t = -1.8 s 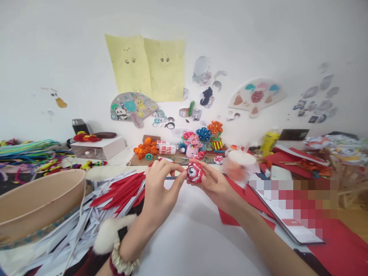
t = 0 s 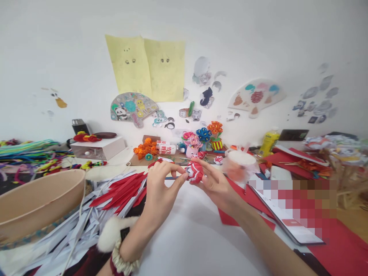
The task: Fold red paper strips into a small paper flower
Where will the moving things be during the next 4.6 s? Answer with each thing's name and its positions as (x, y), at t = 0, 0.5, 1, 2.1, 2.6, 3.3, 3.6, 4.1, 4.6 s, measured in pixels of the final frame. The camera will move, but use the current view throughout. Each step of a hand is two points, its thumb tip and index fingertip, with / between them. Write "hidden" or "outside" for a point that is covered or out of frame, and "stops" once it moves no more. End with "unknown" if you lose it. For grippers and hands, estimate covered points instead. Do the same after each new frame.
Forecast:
right hand: (203, 176)/(194, 161) (202, 177)/(194, 161) (201, 179)/(193, 162) (200, 179)/(196, 164) (199, 183)/(199, 169) (203, 177)/(199, 166) (203, 177)/(199, 166) (198, 179)/(197, 168) (206, 171)/(202, 162)

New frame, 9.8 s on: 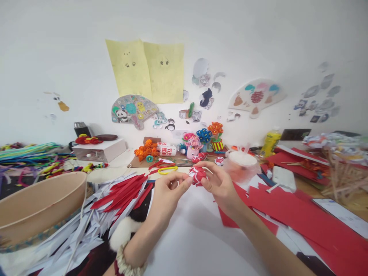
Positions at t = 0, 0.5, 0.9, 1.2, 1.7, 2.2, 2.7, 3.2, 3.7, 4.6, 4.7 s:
left hand: (193, 177)/(190, 181) (194, 177)/(192, 183) (191, 176)/(191, 182) (189, 177)/(190, 183) (189, 177)/(187, 181) (187, 177)/(187, 181) (186, 179)/(184, 181) (191, 174)/(185, 175) (195, 176)/(188, 178) (189, 177)/(185, 179) (187, 176)/(184, 178)
right hand: (200, 180)/(199, 168) (201, 179)/(198, 168) (200, 178)/(197, 165) (198, 174)/(193, 166) (197, 178)/(195, 165) (197, 177)/(194, 162) (194, 181)/(193, 164) (198, 177)/(195, 162) (197, 180)/(194, 163) (199, 169)/(193, 162) (203, 166)/(194, 160)

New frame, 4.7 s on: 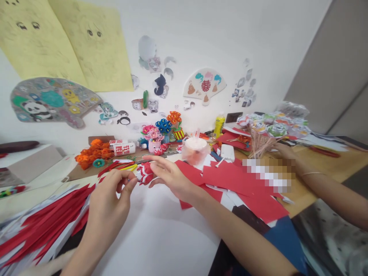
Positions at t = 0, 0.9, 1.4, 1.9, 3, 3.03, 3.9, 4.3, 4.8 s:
left hand: (135, 179)/(133, 183) (136, 176)/(131, 179) (137, 178)/(132, 180) (127, 175)/(125, 177) (134, 183)/(136, 184) (133, 183)/(135, 184) (134, 178)/(133, 181) (133, 177)/(133, 182) (137, 179)/(134, 182)
right hand: (150, 165)/(143, 159) (150, 168)/(143, 160) (148, 173)/(145, 160) stops

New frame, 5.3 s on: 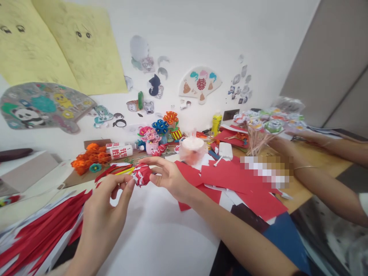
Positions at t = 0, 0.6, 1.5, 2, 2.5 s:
red and white paper flower: (141, 175) (139, 181) (138, 181) stops
left hand: (135, 182)/(132, 184) (129, 185)/(133, 191) (129, 186)/(131, 189) (130, 187)/(133, 191) (124, 189)/(126, 192)
right hand: (146, 177)/(141, 162) (145, 182)/(140, 168) (143, 186)/(142, 166) (142, 187)/(140, 167) (138, 192)/(138, 171)

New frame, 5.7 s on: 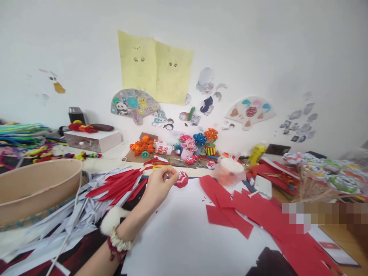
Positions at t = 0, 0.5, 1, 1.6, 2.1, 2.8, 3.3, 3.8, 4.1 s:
left hand: (179, 174)/(177, 180) (179, 174)/(177, 178) (180, 173)/(177, 178) (179, 172)/(176, 175) (179, 172)/(176, 176) (178, 170)/(176, 174) (180, 170)/(177, 171) (182, 173)/(179, 175) (182, 174)/(180, 175)

